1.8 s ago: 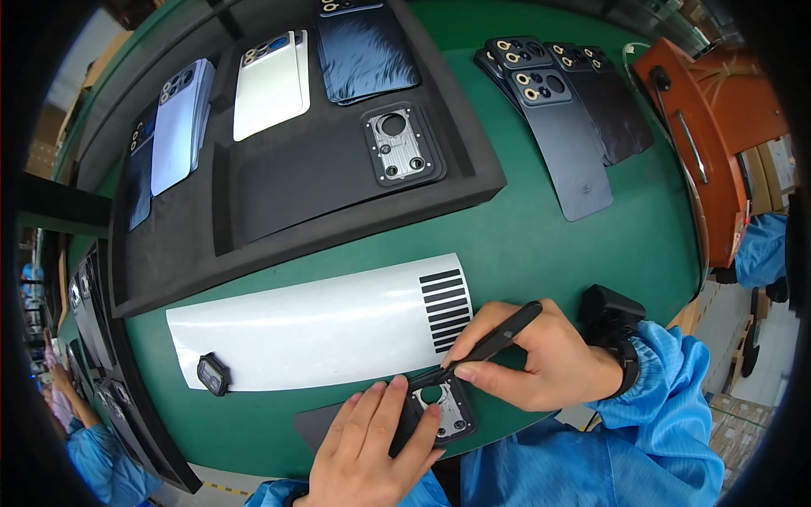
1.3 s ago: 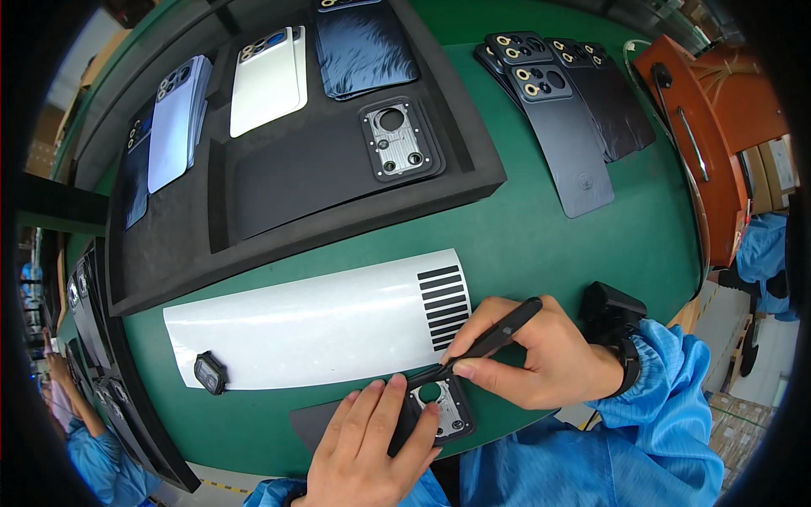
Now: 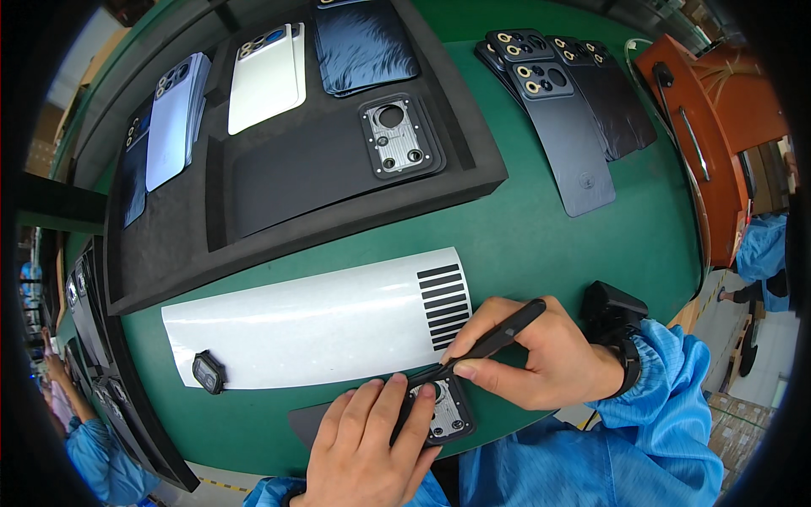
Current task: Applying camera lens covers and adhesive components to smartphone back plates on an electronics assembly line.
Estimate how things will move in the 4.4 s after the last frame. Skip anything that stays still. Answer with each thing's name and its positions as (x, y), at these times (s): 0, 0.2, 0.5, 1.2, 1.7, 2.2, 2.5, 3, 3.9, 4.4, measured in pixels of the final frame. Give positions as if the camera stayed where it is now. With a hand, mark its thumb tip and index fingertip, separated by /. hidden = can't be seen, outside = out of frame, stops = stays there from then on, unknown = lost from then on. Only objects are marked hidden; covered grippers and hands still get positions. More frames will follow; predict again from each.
black tweezers: (498, 336) (499, 336) (500, 336) (503, 337) (504, 340) (507, 336) (552, 397) hidden hidden hidden
right hand: (460, 373)/(458, 352) (460, 374)/(458, 352) (461, 375)/(459, 353) (465, 372)/(461, 353) (465, 379)/(462, 357) (467, 372)/(465, 351) (506, 383)/(503, 372) (485, 400)/(450, 377) (490, 409)/(454, 377) (485, 402)/(447, 375)

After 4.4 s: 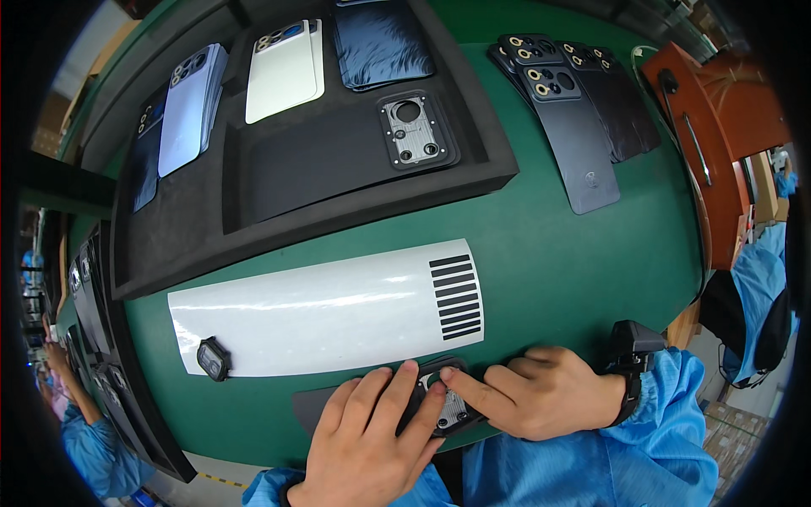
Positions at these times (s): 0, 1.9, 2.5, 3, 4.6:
black tweezers: hidden (526, 341) (550, 343) (512, 234) (495, 341)
dark phone back plate: (403, 404) (337, 151) (351, 149) stops
black adhesive strip: (450, 261) (450, 261) (450, 261) (450, 261) (433, 380)
left hand: (433, 445)/(440, 394) (358, 184)/(375, 121) (393, 412)/(400, 346) (425, 378)/(427, 298) (420, 442)/(430, 403)
right hand: (489, 396)/(452, 367) (529, 336)/(517, 314) (519, 349)/(526, 325) (492, 257)/(474, 234) (469, 377)/(458, 357)

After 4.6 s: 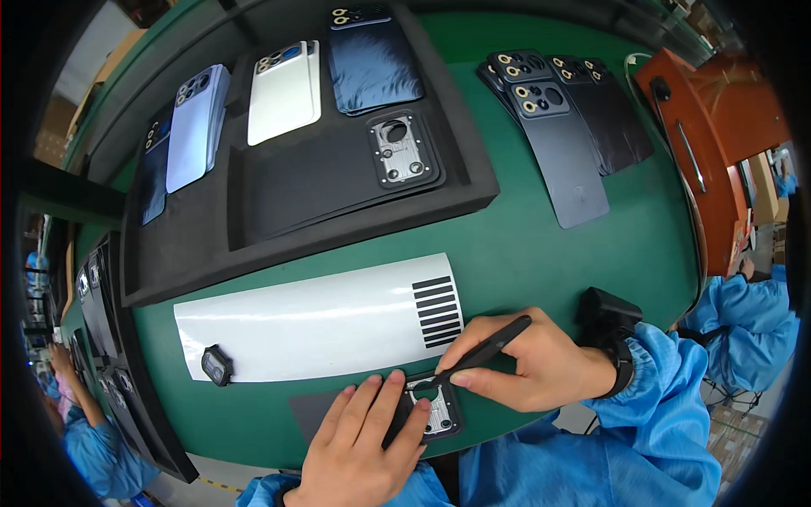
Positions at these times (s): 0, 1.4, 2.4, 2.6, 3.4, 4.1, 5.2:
left hand: (415, 447)/(423, 408) (422, 444)/(422, 396) (422, 447)/(422, 390) (421, 447)/(421, 391) (422, 444)/(429, 395) (421, 443)/(426, 400) (422, 445)/(429, 393)
right hand: (459, 384)/(448, 365) (454, 379)/(450, 360) (457, 381)/(450, 362) (456, 384)/(449, 366) (469, 402)/(441, 376) (467, 420)/(426, 382) (477, 405)/(439, 375)

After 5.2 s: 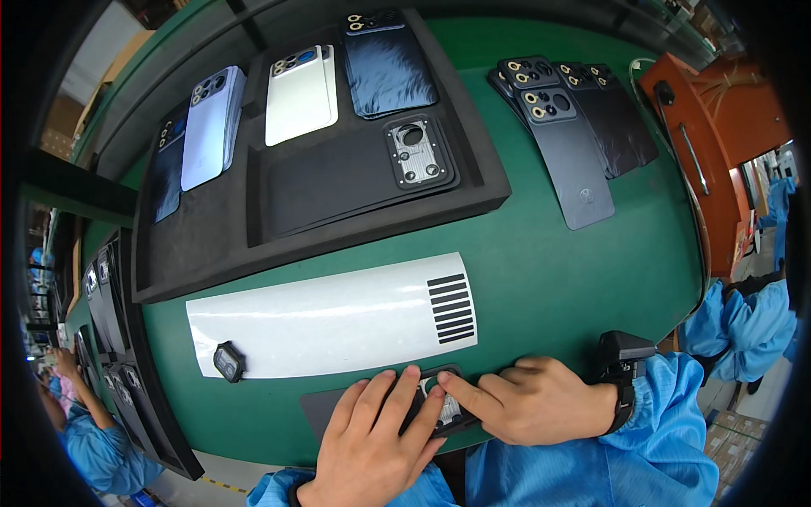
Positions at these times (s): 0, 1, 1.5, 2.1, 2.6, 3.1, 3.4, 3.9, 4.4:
black tweezers: hidden (516, 369) (502, 354) (512, 354) (583, 202) (582, 199) (581, 199) (598, 182) (594, 315)
dark phone back plate: (405, 407) (401, 407) (347, 172) (353, 177) stops
stack of dark phone back plates: (568, 156) (568, 156) (568, 156) (568, 156) (568, 156) (566, 154) (560, 157) (578, 74) (536, 365)
left hand: (432, 443)/(440, 391) (429, 443)/(435, 401) (370, 193)/(377, 128) (420, 409)/(445, 324) (520, 100)/(471, 52) (531, 111)/(487, 82) (514, 109)/(474, 89) (571, 87)/(544, 91) (490, 425)/(472, 403)
right hand: (486, 404)/(449, 374) (520, 363)/(498, 338) (513, 352)/(497, 332) (523, 349)/(514, 328) (566, 233)/(585, 168) (571, 232)/(585, 171) (571, 235)/(584, 172) (579, 226)/(604, 148) (574, 325)/(584, 274)

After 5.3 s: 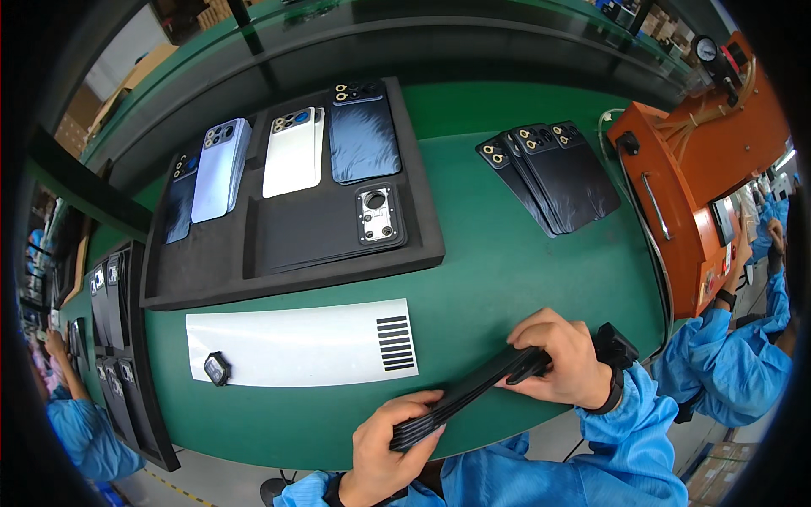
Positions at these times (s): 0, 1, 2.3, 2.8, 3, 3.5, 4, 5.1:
black tweezers: (531, 365) hidden (538, 324) (451, 289) (451, 289) (453, 290) (461, 363) (455, 378)
stack of dark phone back plates: (465, 393) (414, 487) (362, 427) stops
black adhesive strip: (392, 319) (392, 319) (392, 319) (392, 319) (392, 319) (391, 320) (398, 399) (397, 399)
left hand: (441, 427)/(420, 409) outside/(427, 438) (354, 478)/(361, 414) (390, 415)/(390, 347) (393, 420)/(390, 351) (394, 421)/(391, 353) (397, 477)/(402, 427) (402, 471)/(401, 423)
right hand: (497, 384)/(516, 337) (441, 484)/(419, 468) (473, 368)/(479, 355) (428, 314)/(423, 291) (425, 316)/(421, 298) (424, 315)/(422, 298) (425, 397)/(423, 381) (420, 406)/(421, 391)

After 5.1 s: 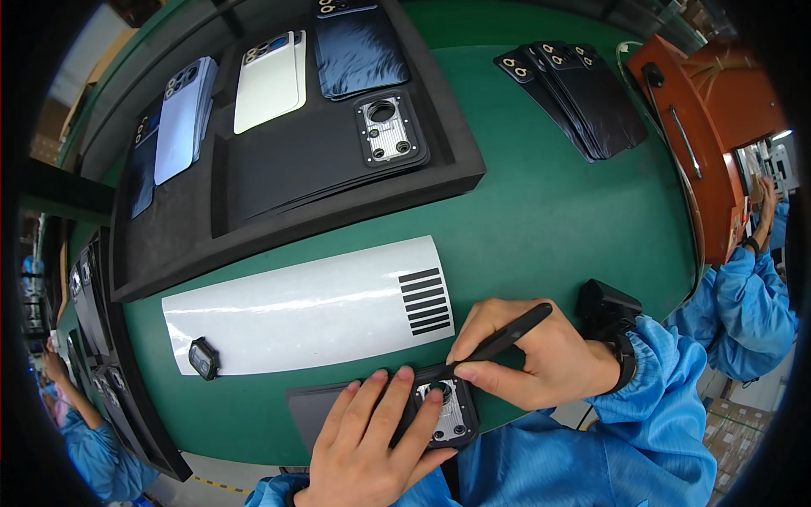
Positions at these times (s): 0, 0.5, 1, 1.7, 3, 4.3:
black tweezers: (502, 337) (501, 341) (502, 341) (520, 429) hidden hidden
left hand: (438, 452)/(435, 399) (448, 452)/(431, 393) (438, 452)/(434, 392) (438, 452)/(434, 395) (442, 447)/(439, 401) (453, 444)/(438, 399)
right hand: (461, 377)/(461, 358) (460, 379)/(460, 359) (461, 380)/(458, 361) (498, 403)/(473, 387) (482, 425)/(439, 387) (496, 409)/(455, 382)

